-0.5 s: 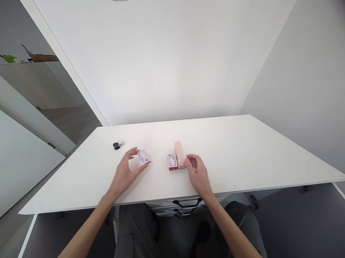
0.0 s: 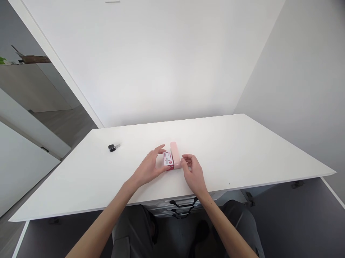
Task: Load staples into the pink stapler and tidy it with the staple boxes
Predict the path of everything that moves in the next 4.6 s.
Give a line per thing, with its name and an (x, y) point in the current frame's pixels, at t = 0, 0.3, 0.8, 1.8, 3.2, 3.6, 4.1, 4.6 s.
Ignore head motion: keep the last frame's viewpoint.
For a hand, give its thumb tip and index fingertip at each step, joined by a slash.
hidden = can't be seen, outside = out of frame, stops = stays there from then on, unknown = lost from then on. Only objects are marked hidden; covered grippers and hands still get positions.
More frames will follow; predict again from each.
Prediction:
small black staple remover: (113, 147) (113, 147) (113, 147) (166, 149) stops
left hand: (170, 167)/(166, 145) (158, 157)/(155, 146) (116, 149)/(111, 145) (166, 147)/(166, 147) (161, 146)/(165, 149) (157, 147)/(161, 149) (130, 147)/(134, 150) (125, 149)/(129, 151)
right hand: (183, 159)/(182, 157) (183, 159)/(182, 157) (183, 160)/(182, 158) (183, 159)/(182, 157) (183, 159)/(182, 158) (183, 159)/(182, 158) (130, 180)/(134, 164) (143, 158)/(151, 148)

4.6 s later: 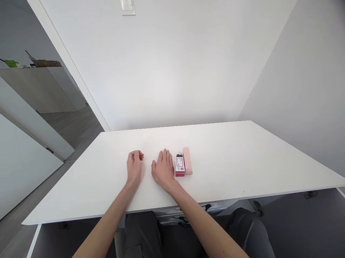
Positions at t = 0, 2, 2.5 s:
red and white staple box: (180, 164) (240, 151) (246, 150)
red and white staple box: (180, 174) (239, 157) (244, 156)
pink stapler: (188, 161) (245, 147) (251, 147)
small black staple remover: (180, 155) (229, 145) (234, 145)
left hand: (138, 151)/(141, 154) (144, 150)/(145, 153) (148, 152)/(148, 154)
right hand: (155, 161)/(162, 152) (211, 147)/(213, 140) (214, 149)/(216, 142)

